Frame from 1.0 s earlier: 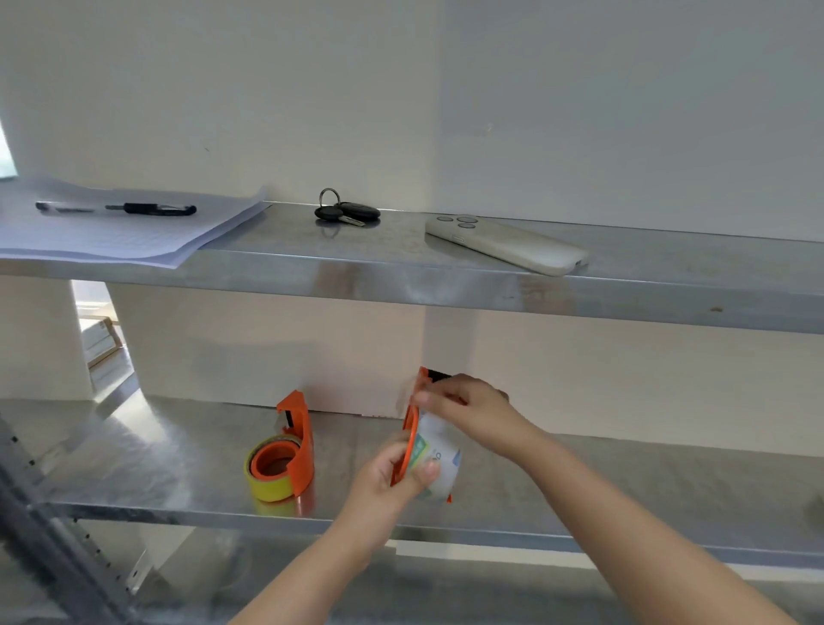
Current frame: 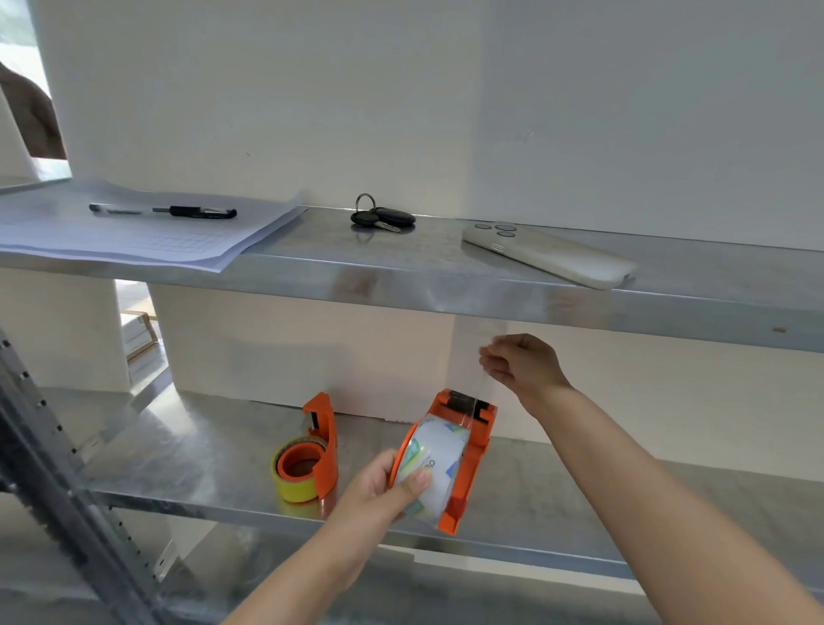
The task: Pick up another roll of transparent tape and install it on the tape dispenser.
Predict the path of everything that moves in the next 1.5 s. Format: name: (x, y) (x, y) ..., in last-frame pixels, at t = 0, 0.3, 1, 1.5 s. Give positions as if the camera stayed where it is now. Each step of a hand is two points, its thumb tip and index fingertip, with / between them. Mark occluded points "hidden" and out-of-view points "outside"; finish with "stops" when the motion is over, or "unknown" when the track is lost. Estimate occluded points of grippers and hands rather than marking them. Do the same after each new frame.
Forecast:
orange tape dispenser with clear tape roll: (444, 460) (439, 457) (434, 453) (421, 465)
left hand: (439, 477)/(434, 465) (437, 481)/(431, 458) (392, 446)/(426, 439) (378, 462)/(385, 460)
right hand: (490, 350)/(493, 342) (490, 367)/(492, 360) (465, 411)/(430, 412) (430, 450)/(423, 448)

